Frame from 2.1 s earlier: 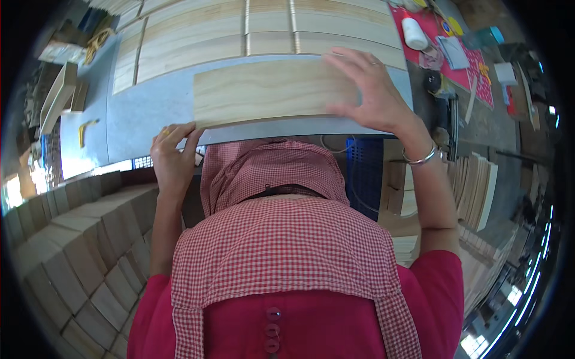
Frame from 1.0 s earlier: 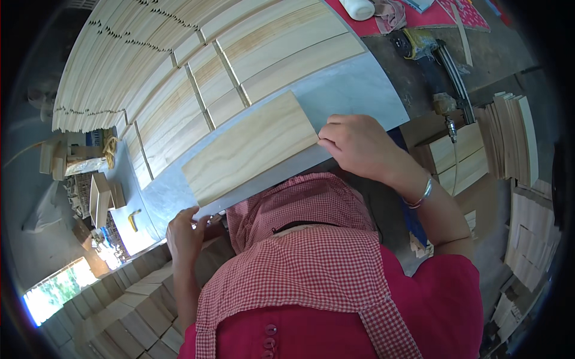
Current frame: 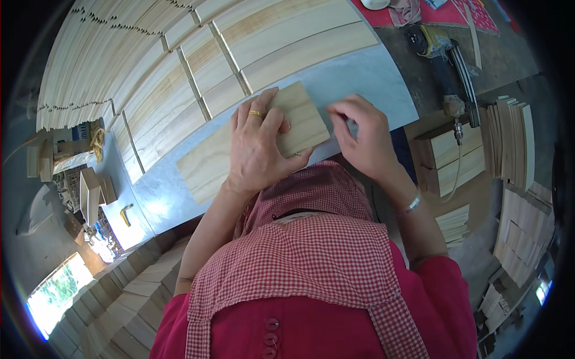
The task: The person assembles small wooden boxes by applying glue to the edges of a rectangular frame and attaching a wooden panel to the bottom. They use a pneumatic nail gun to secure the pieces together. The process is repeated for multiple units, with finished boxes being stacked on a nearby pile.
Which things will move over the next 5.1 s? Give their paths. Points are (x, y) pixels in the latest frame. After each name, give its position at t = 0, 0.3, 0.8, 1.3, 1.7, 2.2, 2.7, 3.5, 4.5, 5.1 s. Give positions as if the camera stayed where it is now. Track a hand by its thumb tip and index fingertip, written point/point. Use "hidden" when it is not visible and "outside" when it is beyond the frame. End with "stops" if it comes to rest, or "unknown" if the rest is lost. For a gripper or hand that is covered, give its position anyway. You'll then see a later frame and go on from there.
wooden box with bottom panel: (252, 142) (252, 141) (249, 143) (248, 145) (252, 140) (256, 140) (256, 143) (256, 147) (246, 148) (284, 125)
yellow pneumatic nail gun: (442, 59) (442, 59) (442, 59) (433, 47) (444, 42) (399, 144) (387, 147) (372, 114) (363, 70) (384, 144)
left hand: (301, 147)/(281, 128) (300, 145)/(281, 129) (303, 147)/(280, 128) (314, 138)/(288, 119) (316, 136)/(292, 107) (315, 136)/(295, 104) (315, 136)/(295, 105) (317, 139)/(295, 107) (267, 168)/(241, 139) (265, 159)/(248, 143)
right hand: (338, 117)/(334, 108) (335, 140)/(336, 137) (367, 115)/(371, 94) (431, 56)/(452, 42) (443, 61)/(454, 64) (390, 171)/(406, 167) (377, 177)/(393, 173) (362, 147)/(379, 143) (358, 103)/(381, 108) (373, 176)/(393, 170)

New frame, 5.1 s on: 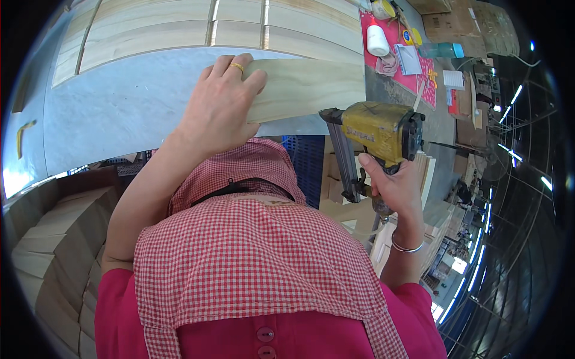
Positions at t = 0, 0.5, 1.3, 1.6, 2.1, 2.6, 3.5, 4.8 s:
yellow pneumatic nail gun: (376, 136) (374, 139) (322, 145) (323, 149) (356, 140) (393, 133) (423, 167) (386, 117)
left hand: (248, 112)/(251, 87) (249, 115)/(252, 88) (235, 127)/(234, 88) (234, 126)/(230, 86) (233, 126)/(230, 71) (285, 147)/(299, 143) (357, 180)/(352, 150) (340, 163)/(325, 165)
right hand: (361, 154)/(367, 157) (354, 158)/(359, 161) (302, 181)/(311, 158) (298, 183)/(312, 160) (332, 162)/(339, 169) (373, 149)/(365, 164) (423, 174)/(412, 175) (391, 62)/(393, 65)

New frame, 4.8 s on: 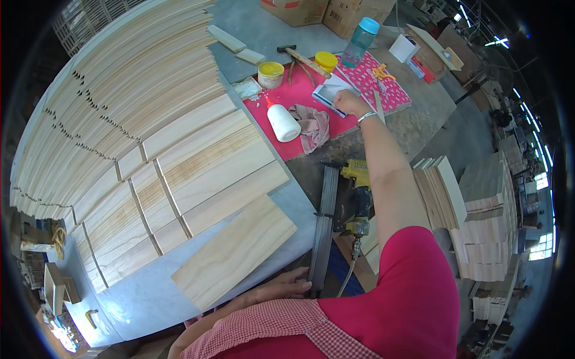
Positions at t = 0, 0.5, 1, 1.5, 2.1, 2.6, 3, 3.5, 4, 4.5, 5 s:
yellow pneumatic nail gun: (349, 190) (348, 191) (352, 191) (355, 182) (357, 183) (356, 183) (356, 183) (350, 199) (363, 243) (299, 271) (293, 269)
strip of nails: hidden (336, 84) (353, 102) (331, 178) (331, 177) (329, 179) hidden hidden hidden hidden hidden
left hand: (310, 282)/(315, 274) (312, 283)/(312, 271) (317, 287)/(317, 272) (319, 291)/(315, 268) (319, 293)/(315, 269) (320, 293)/(315, 269) (322, 301)/(308, 262) (314, 282)/(308, 269) (229, 304)/(205, 297) (209, 298)/(185, 287) (208, 298)/(186, 286)
right hand: (333, 106)/(337, 106) (342, 93)/(343, 95) (350, 101)/(357, 99) (332, 193)/(334, 181) (331, 192)/(333, 182) (326, 195)/(330, 184) (328, 193)/(335, 179) (351, 209)/(358, 206) (342, 265)/(352, 251) (294, 292)/(304, 277) (289, 290)/(305, 283)

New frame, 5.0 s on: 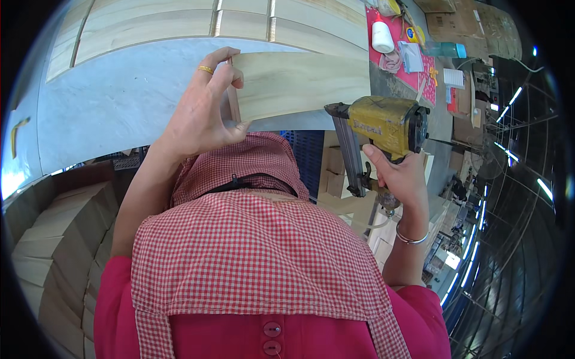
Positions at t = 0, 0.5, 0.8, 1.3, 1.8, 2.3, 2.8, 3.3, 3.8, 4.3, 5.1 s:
wooden box with bottom panel: (302, 83) (299, 80) (298, 80) (294, 79) (266, 70) (266, 70) (267, 83) (276, 78) (314, 84) (314, 85) (300, 42)
yellow pneumatic nail gun: (379, 128) (356, 136) (337, 140) (336, 144) (327, 107) (327, 93) (333, 56) (352, 63) (381, 73) (380, 67) (408, 96)
left hand: (239, 118)/(234, 83) (240, 120)/(235, 81) (238, 120)/(236, 80) (240, 123)/(236, 81) (203, 115)/(197, 94) (226, 103)/(199, 84) (249, 102)/(215, 79) (245, 101)/(214, 77) (297, 110)/(301, 75) (295, 112)/(299, 76) (269, 59)/(259, 32)
right hand: (366, 145)/(371, 149) (338, 164)/(347, 153) (317, 171)/(328, 155) (307, 173)/(319, 159) (301, 143)/(317, 121) (311, 126)/(323, 103) (315, 88)/(327, 71) (332, 82)/(346, 95) (370, 88)/(379, 99) (367, 85)/(378, 87) (397, 112)/(413, 101)

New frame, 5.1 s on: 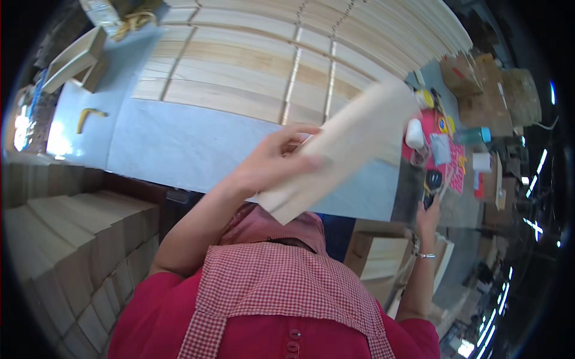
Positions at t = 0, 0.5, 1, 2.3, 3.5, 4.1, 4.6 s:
wooden box with bottom panel: (341, 148) (220, 128) (211, 131) hidden hidden hidden hidden
grooved wooden strip that folds into a frame: (305, 118) (305, 118) (305, 118) hidden (309, 115) (307, 135) (343, 112)
left hand: (318, 159)/(313, 132) (214, 169)/(189, 137) (197, 191)/(177, 151) unknown
right hand: (421, 202)/(436, 191) (421, 188)/(436, 185) (347, 171)/(359, 155) (331, 175)/(336, 160) (368, 150)/(377, 132) (386, 170)/(394, 163) (365, 174)/(365, 159)

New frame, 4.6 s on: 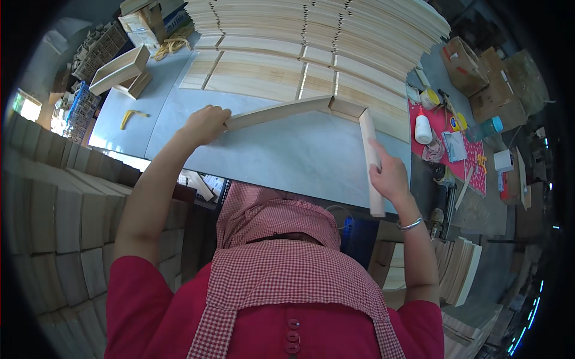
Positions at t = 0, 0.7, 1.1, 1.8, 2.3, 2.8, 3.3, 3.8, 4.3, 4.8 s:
yellow pneumatic nail gun: (442, 187) (442, 187) (442, 187) (442, 187) (442, 187) (442, 187) (442, 187) (439, 180) (458, 181) (348, 210)
grooved wooden strip that folds into a frame: (346, 109) (286, 130) (282, 142) (282, 145) (282, 141) (279, 141) (289, 140) (305, 148) (322, 133) (326, 125)
left hand: (223, 127)/(222, 122) (220, 129)/(229, 114) (239, 128)/(241, 120) (237, 169)/(240, 123) (237, 168)/(239, 124) (237, 170)/(243, 129) (234, 164)/(239, 129) (256, 179)/(256, 134) (278, 173)/(263, 130) (287, 170)/(268, 122)
right hand: (374, 166)/(373, 152) (301, 172)/(302, 163) (277, 170)/(283, 162) (277, 168)/(284, 159) (228, 164)/(249, 161) (229, 169)/(246, 161) (233, 163)/(245, 153) (432, 189)/(448, 181) (441, 192)/(451, 194) (322, 234)/(329, 218)

